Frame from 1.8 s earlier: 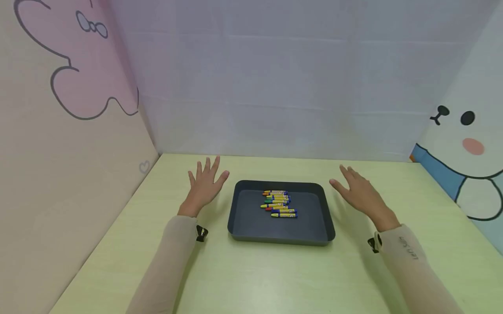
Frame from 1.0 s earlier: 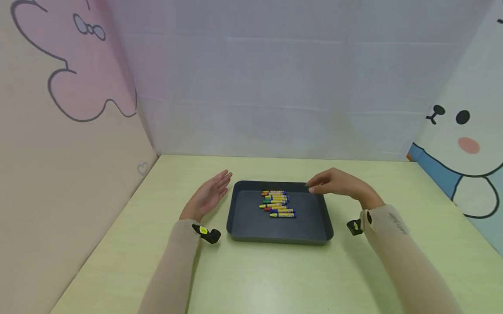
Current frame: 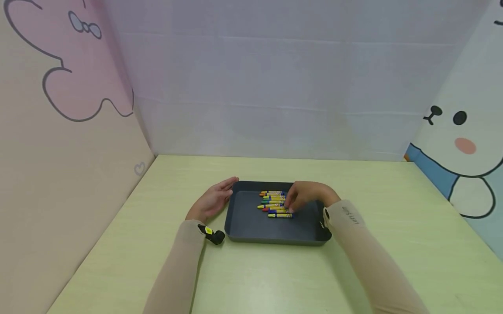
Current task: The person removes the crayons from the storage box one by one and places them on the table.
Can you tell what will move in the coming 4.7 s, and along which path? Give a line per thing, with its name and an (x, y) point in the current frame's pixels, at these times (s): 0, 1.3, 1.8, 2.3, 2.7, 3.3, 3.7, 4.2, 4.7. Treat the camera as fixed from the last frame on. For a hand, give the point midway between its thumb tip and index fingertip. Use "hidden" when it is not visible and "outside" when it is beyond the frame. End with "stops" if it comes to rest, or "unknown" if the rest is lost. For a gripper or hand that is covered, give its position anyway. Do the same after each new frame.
yellow crayon with lime tip: (281, 215) (281, 216) (281, 217) (283, 212) (288, 205) (297, 197) (306, 192) (318, 187) (328, 187)
right hand: (286, 210) (285, 217) (285, 217) (287, 212) (292, 205) (302, 198) (310, 193) (323, 187) (332, 188)

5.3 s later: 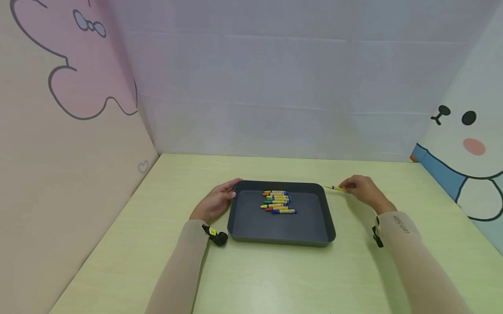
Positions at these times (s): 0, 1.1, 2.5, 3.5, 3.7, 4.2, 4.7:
right hand: (341, 189) (341, 192) (343, 192) (317, 179) (310, 182) (294, 200) (288, 208)

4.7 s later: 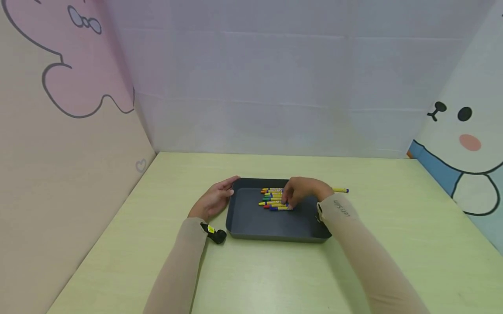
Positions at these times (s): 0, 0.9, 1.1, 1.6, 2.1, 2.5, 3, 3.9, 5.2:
blue crayon with yellow wrapper: (281, 208) (282, 210) (282, 210) (282, 211) (283, 208) (287, 203) (295, 195) (315, 185) (336, 188)
right hand: (285, 206) (284, 210) (284, 210) (284, 212) (285, 208) (289, 203) (295, 195) (315, 186) (339, 190)

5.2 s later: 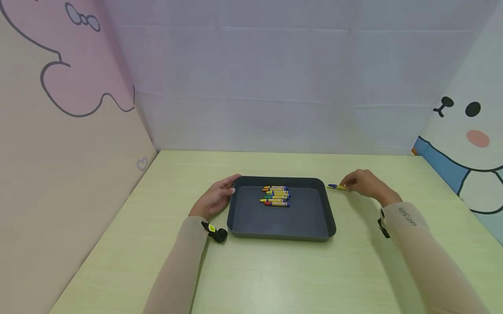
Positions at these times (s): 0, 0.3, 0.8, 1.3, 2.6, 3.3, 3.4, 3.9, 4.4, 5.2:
right hand: (342, 188) (342, 190) (343, 190) (343, 191) (343, 186) (324, 179) (319, 179) (299, 187) (287, 196) (281, 203)

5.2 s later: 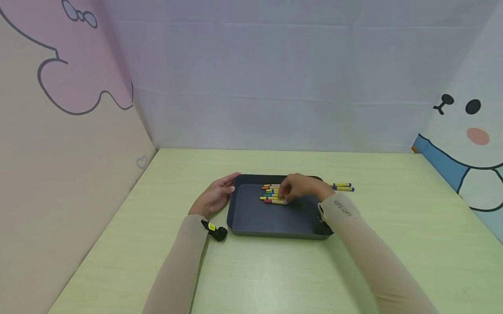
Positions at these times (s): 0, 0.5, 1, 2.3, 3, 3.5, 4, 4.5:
red crayon with yellow wrapper: (277, 201) (276, 203) (278, 203) (286, 195) (303, 186) (319, 177) (330, 178) (338, 189)
right hand: (281, 201) (279, 203) (280, 203) (289, 194) (306, 186) (323, 179) (335, 180) (342, 190)

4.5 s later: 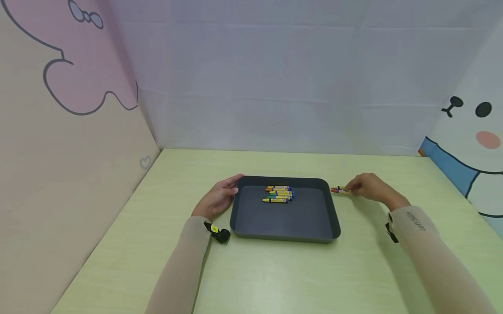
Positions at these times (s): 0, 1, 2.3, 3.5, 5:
right hand: (346, 193) (351, 195) (351, 195) (317, 180) (278, 195)

